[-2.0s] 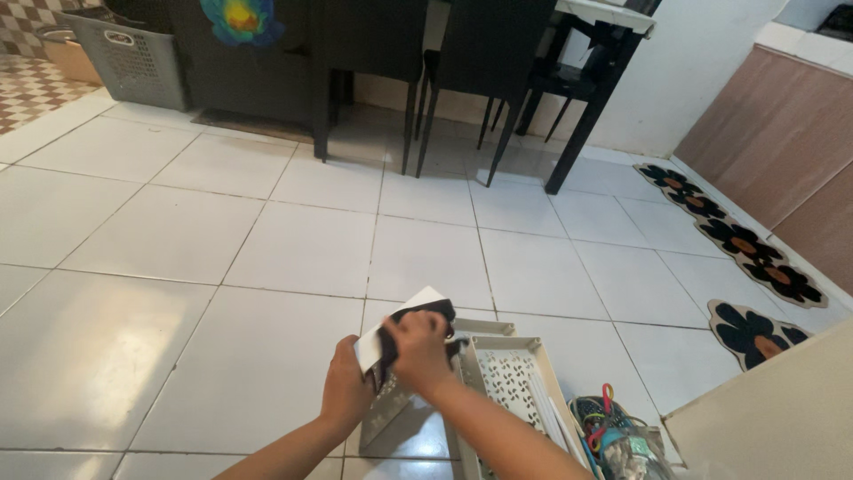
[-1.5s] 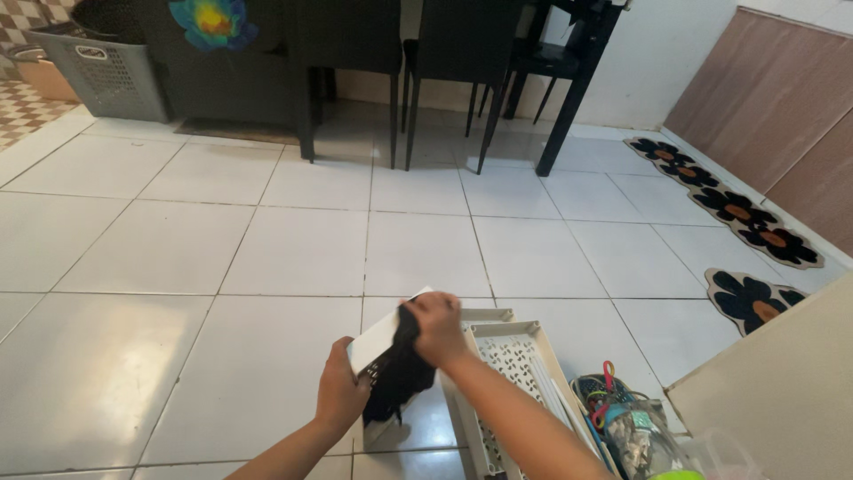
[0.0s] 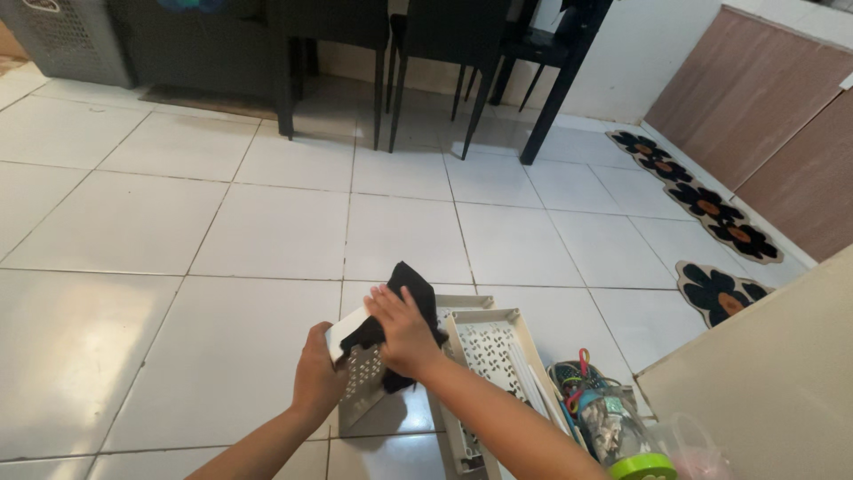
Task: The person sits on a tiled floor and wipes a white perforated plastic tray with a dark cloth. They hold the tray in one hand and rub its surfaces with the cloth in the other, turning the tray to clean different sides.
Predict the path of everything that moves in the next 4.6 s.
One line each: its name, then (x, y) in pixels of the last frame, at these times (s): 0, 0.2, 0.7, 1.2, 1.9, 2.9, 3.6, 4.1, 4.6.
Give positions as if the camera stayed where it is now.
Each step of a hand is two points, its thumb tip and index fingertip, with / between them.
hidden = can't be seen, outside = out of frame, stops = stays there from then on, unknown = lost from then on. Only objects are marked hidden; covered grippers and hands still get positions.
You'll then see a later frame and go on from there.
white perforated plastic tray: (368, 367) (369, 360) (377, 349) (360, 374) (369, 366) (381, 353) (383, 348) (363, 348) (317, 306)
black cloth: (404, 317) (397, 318) (441, 336) (393, 308) (402, 324) (369, 328) (373, 330) (416, 319) (436, 345)
left hand: (342, 358)/(328, 327) (340, 358)/(327, 326) (338, 357)/(325, 323) (338, 365)/(326, 338) (340, 364)/(327, 333) (350, 360)/(341, 329) (353, 362)/(335, 329) (317, 352)/(315, 326) (238, 324)/(225, 301)
right hand: (386, 336)/(370, 294) (397, 322)/(385, 284) (465, 277)/(456, 280) (414, 277)/(402, 244) (396, 320)/(394, 285) (350, 383)/(347, 344) (346, 388)/(339, 339) (435, 311)/(440, 288) (429, 303)/(443, 281)

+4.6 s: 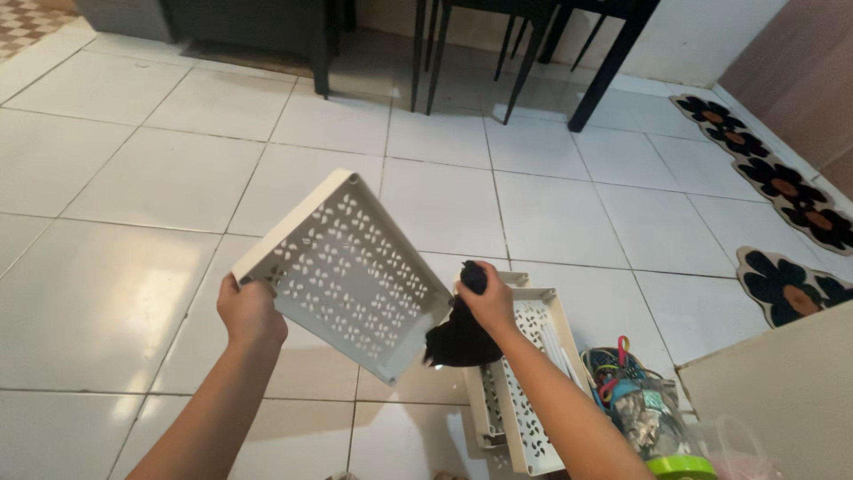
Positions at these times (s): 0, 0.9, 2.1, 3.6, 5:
white perforated plastic tray: (344, 277) (363, 333) (384, 340) (365, 357) (415, 327)
black cloth: (461, 327) (418, 304) (323, 353) (442, 324) (412, 337)
left hand: (267, 289)/(256, 266) (297, 358)/(288, 330) (300, 382)/(295, 372) (294, 390)/(284, 375) (390, 332)/(376, 279)
right hand: (457, 284)/(474, 262) (386, 314)/(376, 302) (303, 393)/(289, 368) (444, 320)/(438, 290) (420, 310)/(410, 286)

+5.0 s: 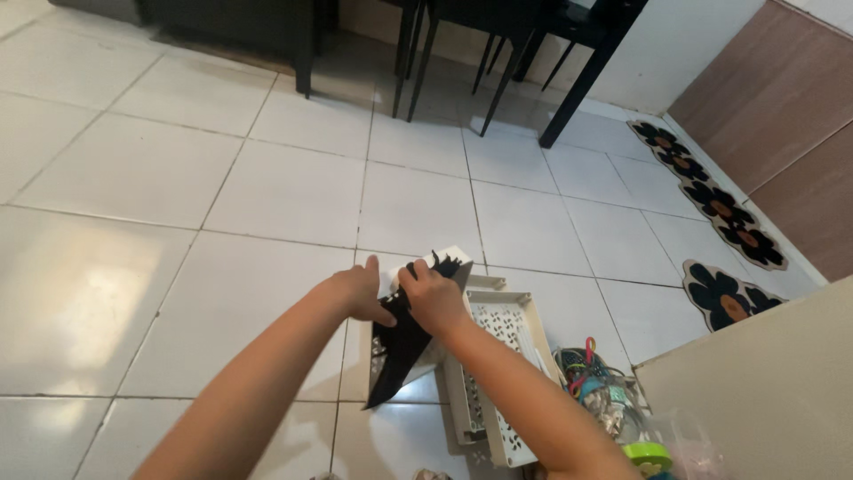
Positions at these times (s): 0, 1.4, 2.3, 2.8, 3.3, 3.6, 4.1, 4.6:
white perforated plastic tray: (407, 320) (411, 302) (409, 307) (405, 303) (426, 289) (409, 304) stops
black cloth: (404, 329) (435, 305) (437, 275) (417, 323) (391, 327) (399, 329) (414, 312) (433, 313)
left hand: (382, 325)/(366, 273) (382, 306)/(376, 271) stops
right hand: (411, 303)/(403, 280) (451, 274)/(453, 246) (424, 278)/(431, 254) (431, 271)/(434, 250) (388, 302)/(390, 275) (412, 289)/(413, 262) (401, 298)/(402, 272) (448, 270)/(450, 246)

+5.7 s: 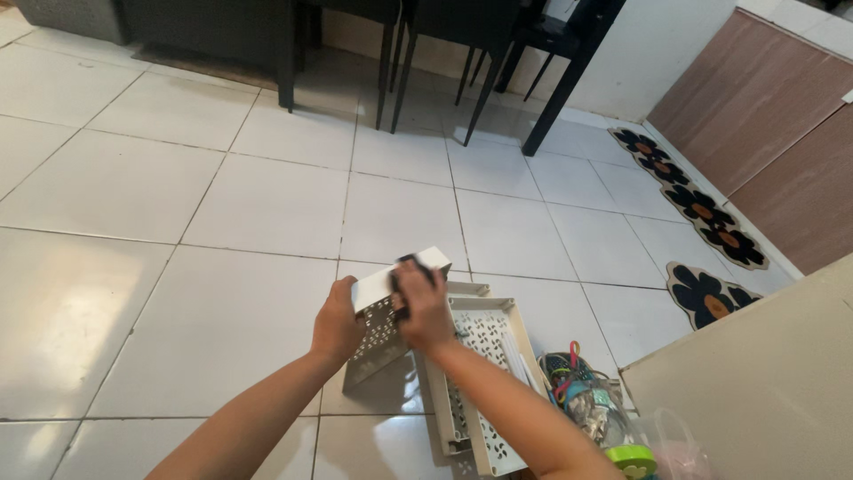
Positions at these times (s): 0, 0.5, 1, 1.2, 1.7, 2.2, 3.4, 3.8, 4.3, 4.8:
white perforated plastic tray: (386, 320) (385, 315) (404, 300) (401, 308) (386, 319) (384, 312) (383, 318) (388, 318) stops
black cloth: (407, 287) (391, 332) (367, 323) (357, 364) (391, 299) (411, 315) (436, 306) (457, 322) (364, 344) (463, 304)
left hand: (360, 313)/(352, 279) (357, 314)/(350, 280) (360, 313)/(351, 278) (358, 315)/(351, 280) (358, 314)/(349, 279) (358, 315)/(350, 281) (355, 322)/(345, 297) stops
right hand: (398, 294)/(397, 270) (412, 285)/(410, 261) (367, 318)/(362, 294) (390, 301)/(385, 278) (388, 302)/(382, 278) (445, 279)/(443, 255) (440, 273)/(439, 253) (457, 252)/(461, 255) (374, 300)/(364, 277) (522, 222)/(498, 239)

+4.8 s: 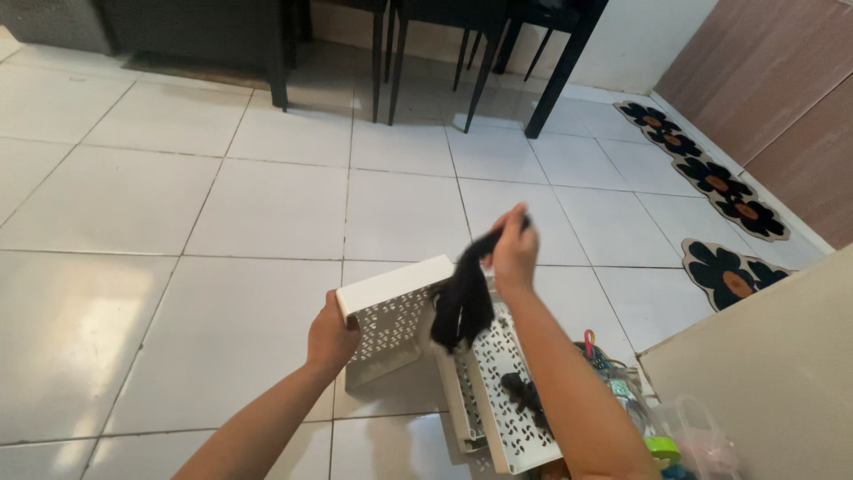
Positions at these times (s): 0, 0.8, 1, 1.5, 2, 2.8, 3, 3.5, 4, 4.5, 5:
white perforated plastic tray: (392, 320) (386, 330) (394, 324) (383, 323) (391, 330) (386, 334) (394, 331) (388, 321) (362, 318) (348, 327) (338, 301)
black cloth: (465, 296) (435, 275) (397, 292) (417, 278) (388, 297) (432, 280) (412, 283) (424, 280) (421, 318) (391, 336) (359, 355)
left hand: (353, 320)/(342, 299) (355, 318)/(342, 300) (369, 326)/(361, 304) (358, 318)/(344, 295) (363, 318)/(356, 297) (354, 320)/(343, 300) (361, 314)/(350, 304) (357, 318)/(345, 296) (320, 293)/(300, 290) (304, 278)/(289, 289) (342, 264)/(304, 264)
right hand: (521, 207)/(498, 226) (382, 303)/(372, 272) (346, 330)/(328, 304) (421, 262)/(423, 245) (336, 319)/(327, 296) (389, 290)/(388, 269) (348, 311)/(346, 282) (424, 264)/(428, 248) (405, 303)/(418, 266) (388, 321)/(400, 292) (379, 331)/(390, 310)

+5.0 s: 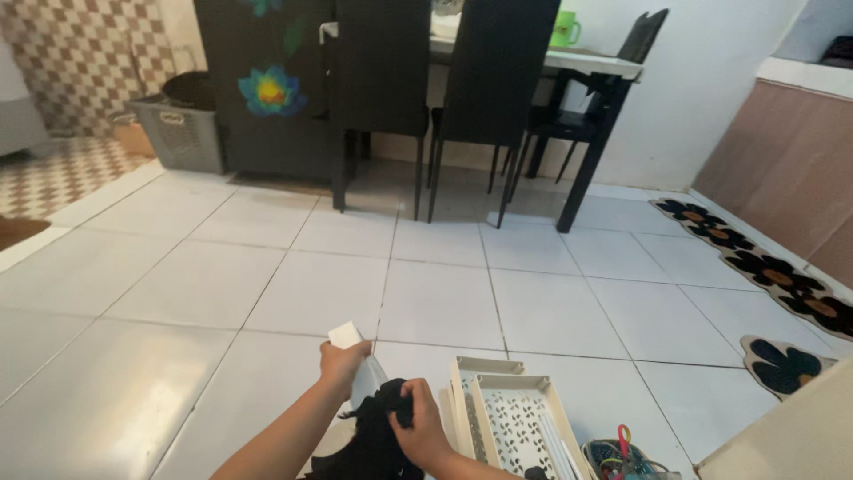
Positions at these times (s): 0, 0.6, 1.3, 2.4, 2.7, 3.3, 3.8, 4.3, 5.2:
white perforated plastic tray: (363, 380) (422, 355) (413, 364) (408, 367) (414, 352) (422, 376) (389, 338) (364, 354) (383, 417)
black cloth: (373, 433) (447, 376) (474, 353) (472, 333) (413, 353) (525, 332) (487, 373) (408, 415) (447, 357)
left hand: (369, 343)/(336, 342) (391, 343)/(379, 301) (375, 361)/(368, 307) (390, 396)/(368, 379) (400, 399)/(373, 377) (359, 377)/(362, 345) (320, 320)/(318, 312) (335, 322)/(322, 319) (407, 421)/(389, 359)
right hand: (395, 410)/(406, 389) (426, 348)/(441, 313) (457, 324)/(472, 295) (458, 338)/(459, 313) (413, 375)/(412, 348) (542, 302)/(520, 299) (514, 336)/(502, 334) (411, 368)/(422, 368) (458, 335)/(471, 326)

